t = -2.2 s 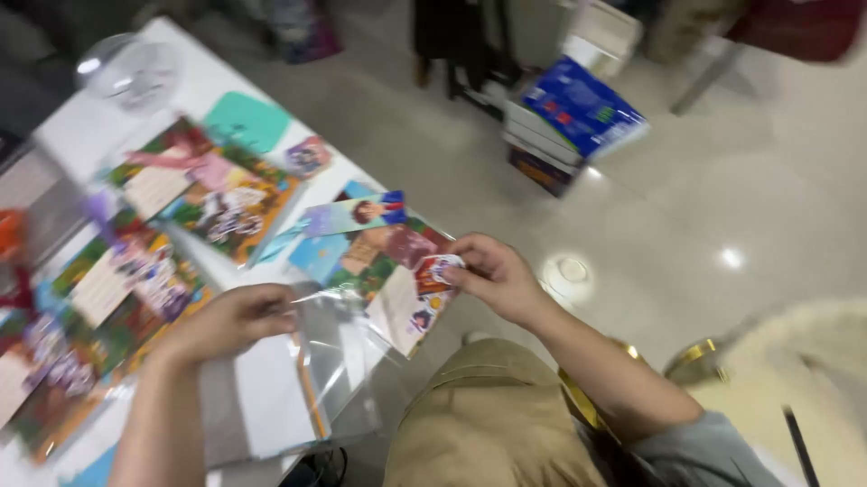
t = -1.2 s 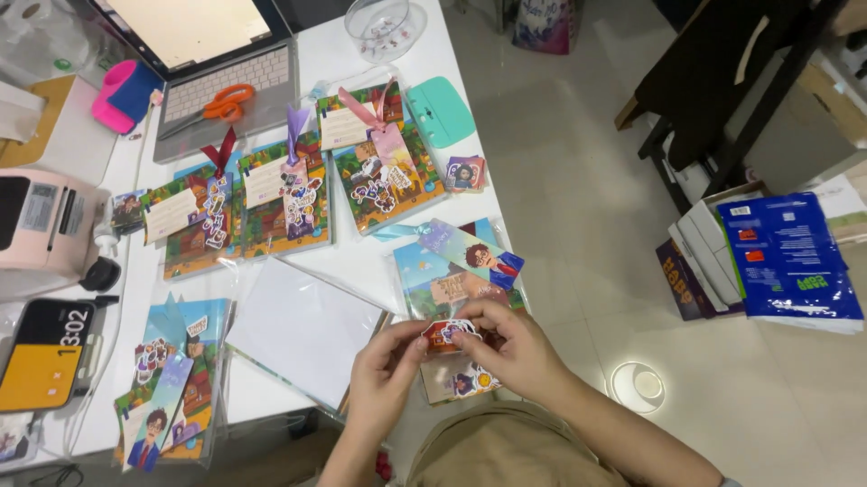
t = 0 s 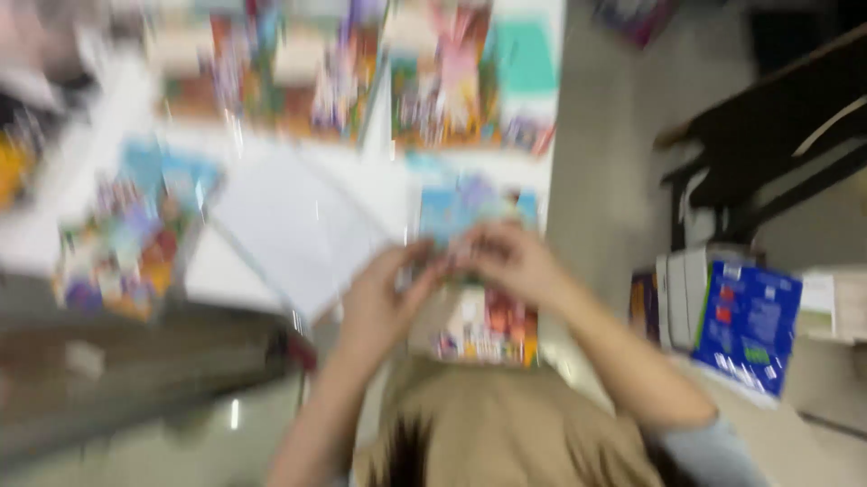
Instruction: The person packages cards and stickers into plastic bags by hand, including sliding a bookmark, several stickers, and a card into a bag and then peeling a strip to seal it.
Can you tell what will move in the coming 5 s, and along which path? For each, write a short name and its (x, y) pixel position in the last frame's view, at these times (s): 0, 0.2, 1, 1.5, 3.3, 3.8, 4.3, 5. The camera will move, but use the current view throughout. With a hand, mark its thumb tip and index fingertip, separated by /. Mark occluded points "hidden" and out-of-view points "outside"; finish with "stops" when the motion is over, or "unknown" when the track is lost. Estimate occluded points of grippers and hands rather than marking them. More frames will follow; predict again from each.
bunch of red and white stickers: (461, 257) (481, 251) (485, 275) (493, 279) (465, 273) (461, 272) (465, 255) (463, 253)
left hand: (440, 267)/(429, 243) (435, 302)/(428, 295) (468, 307)/(478, 310) (494, 304)/(501, 298) unknown
right hand: (462, 262)/(458, 252) (490, 251)/(492, 232) (496, 277)/(494, 257) (495, 285)/(492, 266) (468, 273)/(467, 261) (467, 273)/(469, 262) (473, 260)/(476, 250) (468, 254)/(464, 248)

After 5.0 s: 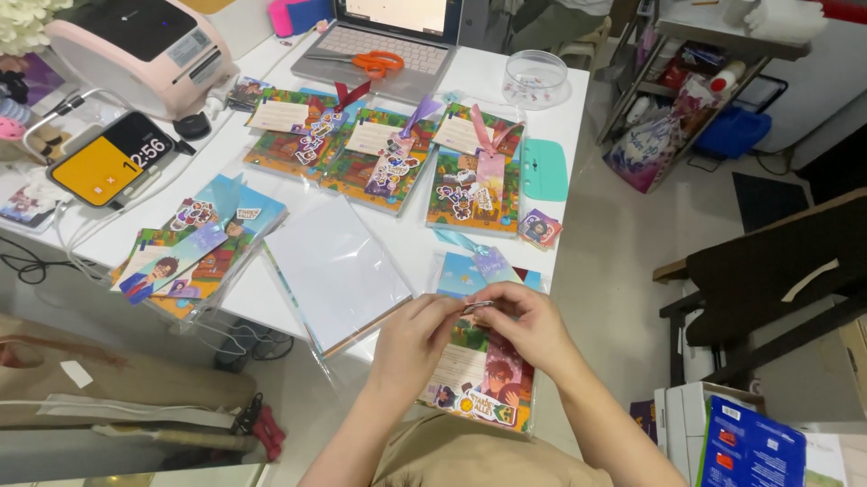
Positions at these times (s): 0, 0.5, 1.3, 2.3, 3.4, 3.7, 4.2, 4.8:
bunch of red and white stickers: (474, 307) (471, 319) (461, 289) (467, 324) (429, 367) (447, 365) (342, 231) (342, 149)
clear plastic bag with white-backed notebook: (339, 273) (339, 273) (339, 273) (339, 273) (325, 271) (300, 271) (289, 205) (344, 217)
left hand: (457, 314)/(464, 306) (458, 323)/(463, 314) (464, 298)/(459, 287) (466, 339)/(454, 306) (310, 349)/(317, 332) (256, 323)/(274, 289) (240, 256)/(212, 252) (255, 187)/(219, 125)
right hand: (477, 310)/(475, 305) (474, 322)/(465, 313) (481, 300)/(470, 266) (480, 333)/(471, 316) (428, 375)/(441, 347) (446, 374)/(460, 347) (340, 243)/(348, 214) (339, 167)/(346, 137)

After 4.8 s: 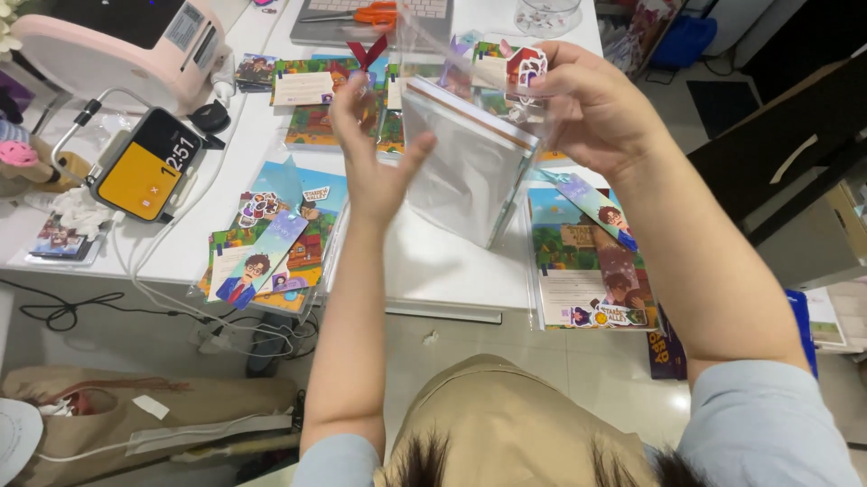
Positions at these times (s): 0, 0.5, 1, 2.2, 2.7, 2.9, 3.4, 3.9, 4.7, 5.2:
bunch of red and white stickers: (526, 73) (480, 99) (461, 122) (463, 164) (467, 227) (473, 229) (447, 228) (393, 279) (394, 277) (397, 272)
clear plastic bag with white-backed notebook: (467, 162) (469, 160) (464, 166) (465, 172) (469, 157) (474, 156) (481, 167) (440, 210) (460, 241) (466, 244)
Harvey bookmark with light blue ribbon: (596, 208) (596, 208) (596, 208) (596, 208) (596, 208) (596, 208) (612, 215) (631, 201) (633, 212) (580, 249)
left hand: (427, 135)/(361, 78) (417, 127)/(431, 108) (416, 128)/(427, 117) (417, 132)/(423, 119) (399, 134)/(434, 115) (421, 135)/(434, 123) (439, 130)/(431, 134) (430, 140)/(421, 162) (484, 195)/(472, 202) (495, 204)/(484, 199)
right hand: (530, 91)/(521, 62) (494, 101)/(472, 80) (463, 126)/(475, 100) (450, 72)/(465, 127) (506, 105)/(521, 99) (524, 78)/(539, 87) (579, 186)/(583, 175) (627, 161)/(623, 148) (689, 213)/(709, 180) (647, 244)/(656, 217)

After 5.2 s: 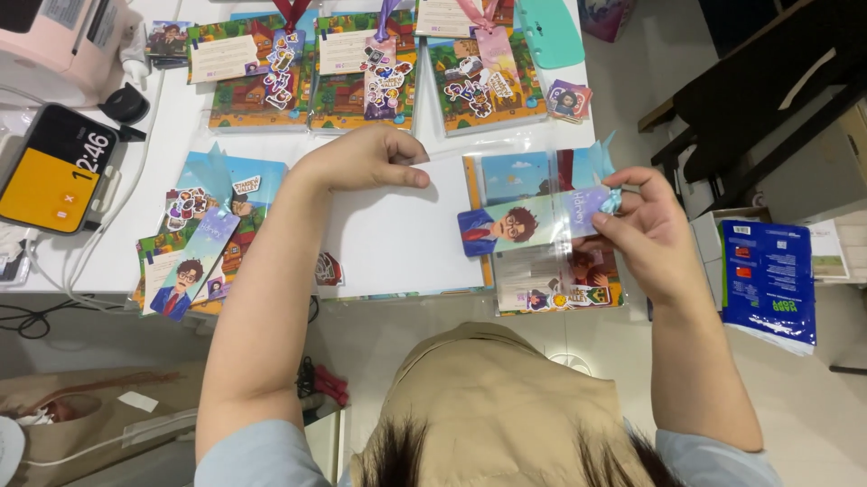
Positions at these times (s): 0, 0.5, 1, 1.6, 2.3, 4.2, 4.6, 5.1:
bunch of red and white stickers: (327, 269) (323, 271) hidden hidden hidden (406, 234) (403, 236) hidden
clear plastic bag with white-backed notebook: (406, 227) (405, 231) (317, 205) (312, 186) (357, 205) (447, 165) (457, 161) (437, 183)
Harvey bookmark with light blue ribbon: (535, 221) (525, 228) (599, 238) (566, 237) (553, 239) (602, 58) (463, 115) (412, 175)
left hand: (430, 182)/(420, 175) (427, 186)/(413, 183) (329, 147)/(356, 151) (350, 165)/(374, 134) (351, 131)/(415, 155) (387, 93)/(394, 109) (385, 92)/(398, 111) (377, 165)/(378, 105)
right hand: (597, 218)/(609, 185) (596, 226)/(604, 191) (694, 233)/(734, 182) (649, 238)/(701, 174) (630, 232)/(670, 170) outside (514, 105)/(518, 60) (393, 153)/(385, 69)

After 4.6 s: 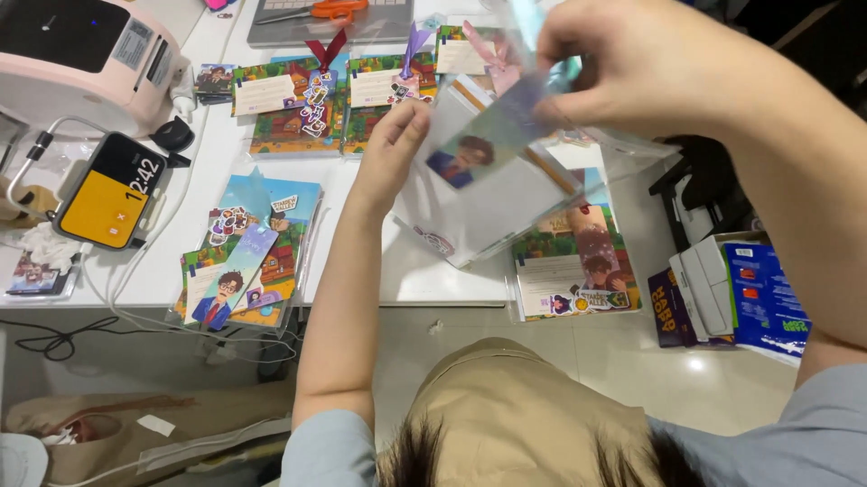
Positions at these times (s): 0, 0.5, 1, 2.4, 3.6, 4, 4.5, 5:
bunch of red and white stickers: (435, 242) hidden hidden hidden (446, 218) (461, 211) stops
clear plastic bag with white-backed notebook: (485, 173) (466, 193) (478, 205) (461, 203) (433, 155) (442, 160) (439, 152) (422, 144)
Harvey bookmark with light blue ribbon: (490, 133) (445, 186) (441, 201) (411, 205) (411, 192) (431, 202) (431, 205) (417, 190)
left hand: (424, 113)/(431, 131) (414, 176)/(412, 127) (421, 176)/(421, 114) (385, 177)/(422, 132) (405, 148)/(373, 144) (405, 184)/(380, 165) (401, 188)/(377, 155) (383, 160)/(357, 124)
right hand: (541, 118)/(543, 82) (434, 163)/(428, 91) (482, 177)/(488, 172) (416, 151)/(432, 153) (480, 148)/(476, 81) (457, 159)/(507, 88) (460, 164)/(514, 74) (433, 149)/(490, 53)

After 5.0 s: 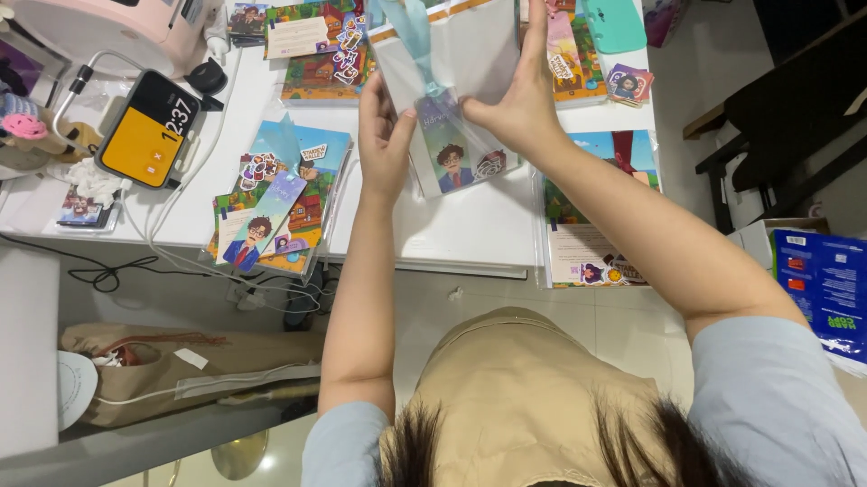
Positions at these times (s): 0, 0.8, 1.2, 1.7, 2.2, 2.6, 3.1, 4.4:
bunch of red and white stickers: (490, 164) (486, 169) (502, 212) (510, 219) (521, 200) (473, 225) (479, 247) (473, 297)
clear plastic bag with white-backed notebook: (454, 92) (461, 94) (462, 127) (477, 131) (549, 87) (518, 129) (535, 136) (470, 219)
Harvey bookmark with light blue ribbon: (446, 142) (446, 146) (447, 169) (458, 178) (503, 117) (469, 143) (480, 170) (439, 243)
left hand: (411, 108)/(387, 68) (442, 92)/(413, 55) (436, 87)/(421, 59) (420, 88)/(410, 57) (414, 187)/(439, 148) (446, 181)/(448, 159) (449, 212)/(453, 180) (426, 282)/(432, 261)
right hand: (465, 99)/outside (480, 89)/outside (509, 98)/(502, 79) (526, 105)/(524, 76) (622, 79)/(624, 65) (623, 130)/(605, 127) (653, 159)/(631, 169) (543, 161)/(529, 163)

